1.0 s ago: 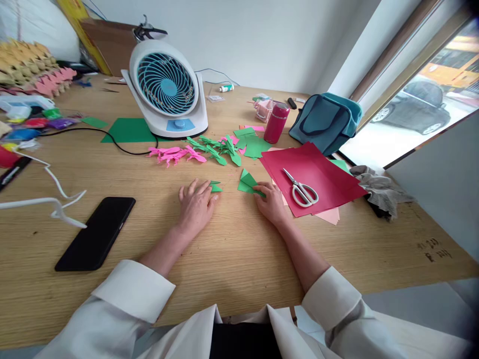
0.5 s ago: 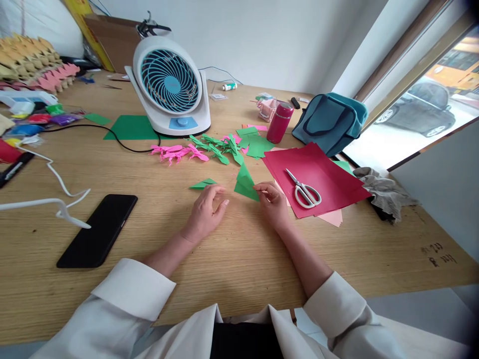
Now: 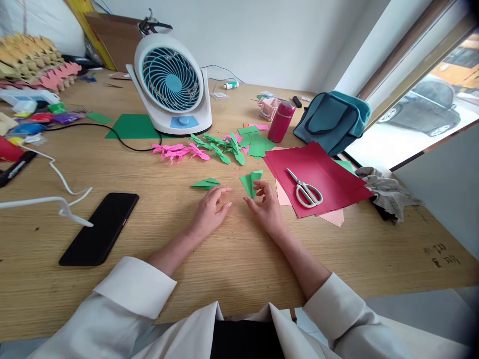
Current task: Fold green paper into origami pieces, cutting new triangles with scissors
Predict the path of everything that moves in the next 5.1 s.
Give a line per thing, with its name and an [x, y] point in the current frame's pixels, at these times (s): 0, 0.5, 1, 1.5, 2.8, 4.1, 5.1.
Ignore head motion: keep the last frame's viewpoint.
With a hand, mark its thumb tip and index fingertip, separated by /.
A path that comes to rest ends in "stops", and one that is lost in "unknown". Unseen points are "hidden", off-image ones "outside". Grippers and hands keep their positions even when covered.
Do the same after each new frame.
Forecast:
green paper triangle: [251, 182] [252, 182] [226, 189] [227, 195] [233, 203] [234, 201] [231, 210]
left hand: [228, 203]/[232, 192] [227, 203]/[232, 194] [228, 196]/[224, 185] [231, 198]/[228, 193] [232, 207]/[235, 197] [229, 203]/[226, 205] [229, 202]/[227, 203]
right hand: [246, 197]/[253, 186] [255, 185]/[264, 173] [234, 198]/[237, 192] [230, 200]/[235, 204] [235, 200]/[234, 192] [232, 202]/[239, 205] [236, 206]/[229, 204]

